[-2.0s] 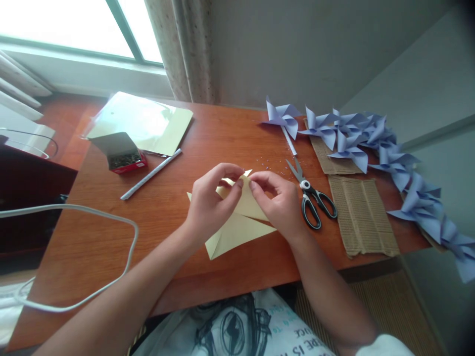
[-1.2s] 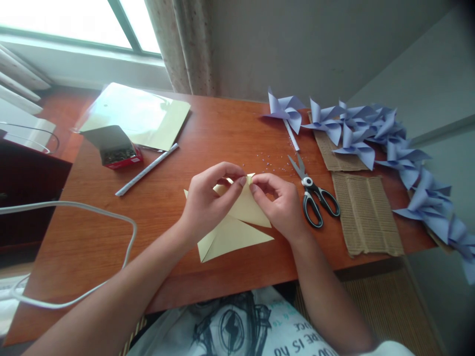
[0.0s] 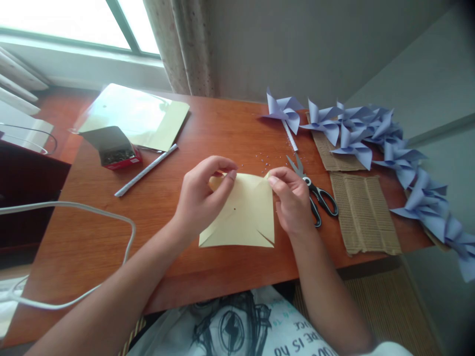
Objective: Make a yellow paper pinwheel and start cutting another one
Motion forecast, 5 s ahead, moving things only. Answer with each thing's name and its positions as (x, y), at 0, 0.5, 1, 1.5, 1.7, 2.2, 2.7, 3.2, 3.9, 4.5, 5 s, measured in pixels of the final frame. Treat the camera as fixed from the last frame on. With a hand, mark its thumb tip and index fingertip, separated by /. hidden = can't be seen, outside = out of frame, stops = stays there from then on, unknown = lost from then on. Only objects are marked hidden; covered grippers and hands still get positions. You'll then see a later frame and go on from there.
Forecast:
yellow paper square with diagonal cuts: (237, 211) (244, 195) (232, 188) (230, 213) stops
left hand: (236, 175)/(238, 172) (228, 163)/(226, 160) (218, 158)/(215, 163) (235, 176)/(231, 179) (234, 176)/(233, 168) (240, 178)/(239, 180) (243, 179)/(244, 183) (243, 173)/(243, 181) (244, 176)/(244, 182) stops
right hand: (269, 179)/(269, 182) (284, 173)/(284, 174) (280, 167)/(278, 170) (243, 172)/(241, 172) (241, 172)/(241, 174) (241, 177)/(243, 176) (246, 175)/(242, 177) (244, 178)/(237, 179) (244, 175)/(244, 176) (244, 176)/(244, 179) (244, 176)/(244, 182)

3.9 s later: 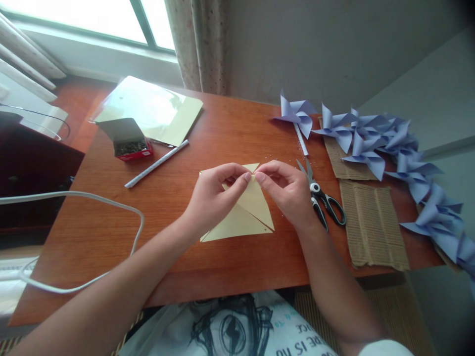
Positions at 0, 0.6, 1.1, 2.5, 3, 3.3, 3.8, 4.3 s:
right hand: (256, 175)/(255, 177) (255, 176)/(255, 180) (255, 176)/(255, 182) stops

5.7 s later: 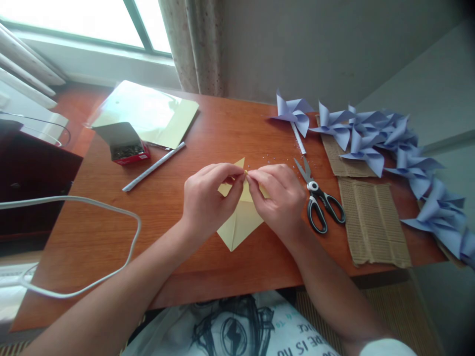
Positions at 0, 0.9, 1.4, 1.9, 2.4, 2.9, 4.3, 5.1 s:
yellow paper square with diagonal cuts: (240, 211) (237, 219) (240, 221) (241, 217) (240, 217) (239, 219) (248, 216) (247, 218)
black-and-white scissors: (317, 194) (317, 194) (317, 194) (317, 194) (317, 194) (317, 194) (287, 204) (288, 205)
left hand: (241, 177)/(243, 180) (242, 178)/(245, 181) (246, 181)/(250, 184) (253, 185)/(251, 184) (250, 181)/(250, 184) (252, 183)/(250, 186) (257, 191)/(260, 190) (258, 192)/(260, 192)
right hand: (252, 179)/(247, 179) (254, 177)/(246, 179) (252, 177)/(253, 176) (252, 177)/(252, 179) (262, 170)/(261, 171) (320, 209)/(327, 194) (279, 220)/(289, 187) (281, 218)/(288, 191)

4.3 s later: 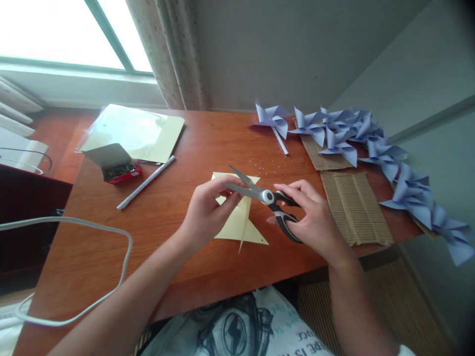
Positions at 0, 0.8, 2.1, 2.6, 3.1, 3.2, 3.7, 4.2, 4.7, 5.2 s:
yellow paper square with diagonal cuts: (239, 216) (239, 218) (237, 221) (238, 221) (237, 221) (237, 222) (236, 221) (236, 219) (228, 219) (228, 219)
black-and-white scissors: (272, 201) (273, 201) (305, 184) (308, 188) stops
left hand: (245, 192)/(248, 191) (246, 193)/(248, 193) (247, 190)/(245, 194) (247, 190)/(245, 194) (248, 190)/(245, 194) (248, 191)/(246, 195) (245, 190)/(245, 193) (242, 188)/(241, 191) (236, 183)/(234, 181) (238, 186)/(237, 187)
right hand: (269, 216)/(274, 186) (271, 214)/(273, 189) (305, 201)/(309, 183) (310, 203)/(316, 191) (309, 204)/(313, 190) (309, 204)/(313, 190) (310, 205)/(314, 190) (282, 203)/(280, 190) (238, 185)/(235, 182) (238, 184)/(240, 185)

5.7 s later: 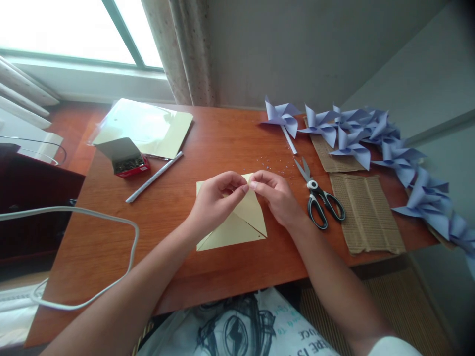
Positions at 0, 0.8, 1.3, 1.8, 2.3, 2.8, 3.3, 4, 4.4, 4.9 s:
yellow paper square with diagonal cuts: (236, 217) (245, 193) (242, 188) (239, 205) (240, 225) (241, 221) (240, 222) (236, 221) stops
left hand: (252, 188)/(247, 192) (219, 159)/(214, 152) (227, 166)/(225, 168) (236, 179)/(227, 182) (242, 194)/(244, 189) (235, 180)/(239, 170) (242, 186)/(247, 179) (249, 186)/(248, 189) (250, 190)/(250, 194) (249, 189)/(251, 194)
right hand: (251, 185)/(253, 189) (276, 170)/(275, 171) (278, 164)/(279, 166) (288, 161)/(284, 164) (249, 192)/(247, 188) (252, 186)/(252, 188) (251, 186)/(250, 187) (255, 182)/(255, 182) (255, 184)/(254, 186) (254, 187)/(250, 190)

